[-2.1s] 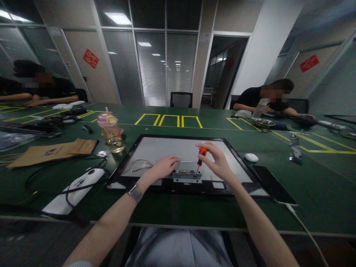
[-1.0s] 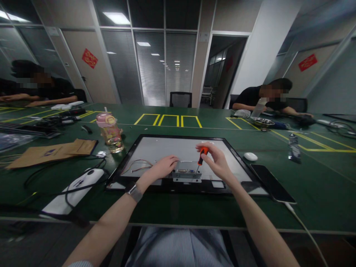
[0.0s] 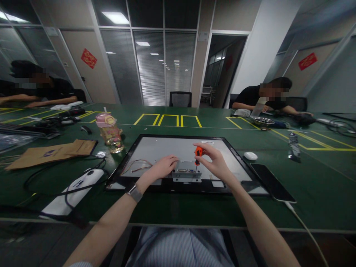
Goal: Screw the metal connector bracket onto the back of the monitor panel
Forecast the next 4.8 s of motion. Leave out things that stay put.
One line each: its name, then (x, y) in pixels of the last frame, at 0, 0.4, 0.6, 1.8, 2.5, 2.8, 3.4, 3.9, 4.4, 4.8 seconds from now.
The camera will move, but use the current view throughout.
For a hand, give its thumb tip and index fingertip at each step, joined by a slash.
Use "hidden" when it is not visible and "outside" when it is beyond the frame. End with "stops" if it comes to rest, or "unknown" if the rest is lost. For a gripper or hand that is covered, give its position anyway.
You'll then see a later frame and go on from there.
right hand: (197, 157)/(193, 146) (195, 158)/(195, 148) (196, 157)/(198, 149) (200, 153)/(196, 142) (200, 154)/(197, 144) (198, 155)/(195, 146) (198, 154)/(199, 148) (203, 151)/(197, 145) (202, 152)/(197, 149) (200, 153)/(196, 148)

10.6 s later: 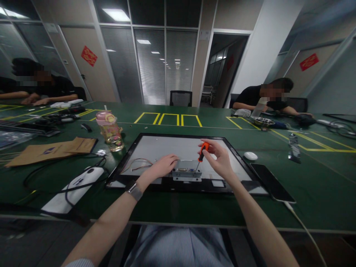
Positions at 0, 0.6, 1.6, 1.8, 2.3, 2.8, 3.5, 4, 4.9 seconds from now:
orange and black screwdriver: (201, 155) (192, 157) (185, 158) (185, 158) (187, 157) (190, 157) (185, 157) stops
right hand: (204, 151)/(202, 141) (195, 154)/(198, 147) (190, 157)/(182, 150) (185, 154)/(181, 154) (186, 153)/(186, 149) (190, 151)/(191, 151) (191, 151)/(184, 150) (191, 153)/(183, 154) (188, 156)/(183, 148)

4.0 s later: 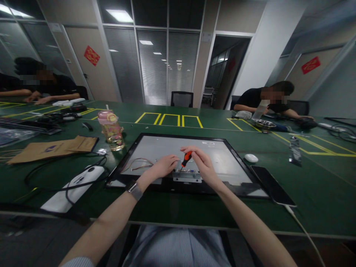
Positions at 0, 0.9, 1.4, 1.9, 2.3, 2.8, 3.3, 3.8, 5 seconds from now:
right hand: (192, 154)/(184, 155) (188, 157)/(184, 149) (189, 156)/(186, 147) (193, 153)/(187, 144) (193, 153)/(187, 142) (192, 154)/(185, 145) (195, 151)/(189, 148) (195, 151)/(189, 149) (193, 153)/(188, 143)

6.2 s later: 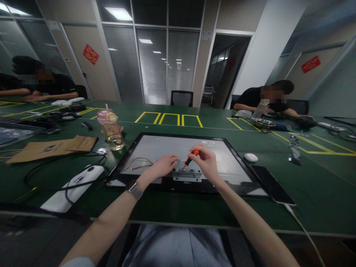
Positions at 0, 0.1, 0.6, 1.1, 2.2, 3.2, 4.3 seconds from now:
right hand: (189, 155)/(190, 152) (193, 152)/(189, 151) (191, 153)/(188, 147) (189, 156)/(185, 151) (195, 150)/(188, 148) (193, 152)/(187, 149) (192, 153)/(187, 151)

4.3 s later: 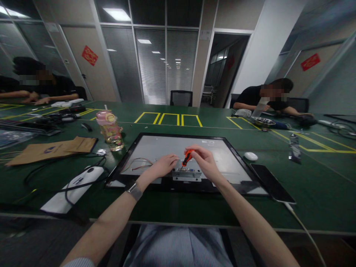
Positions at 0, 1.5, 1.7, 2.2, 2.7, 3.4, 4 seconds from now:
right hand: (191, 153)/(186, 151) (194, 150)/(187, 145) (192, 152)/(186, 151) (190, 153)/(185, 148) (193, 151)/(186, 143) (193, 151)/(187, 143) (195, 149)/(188, 146)

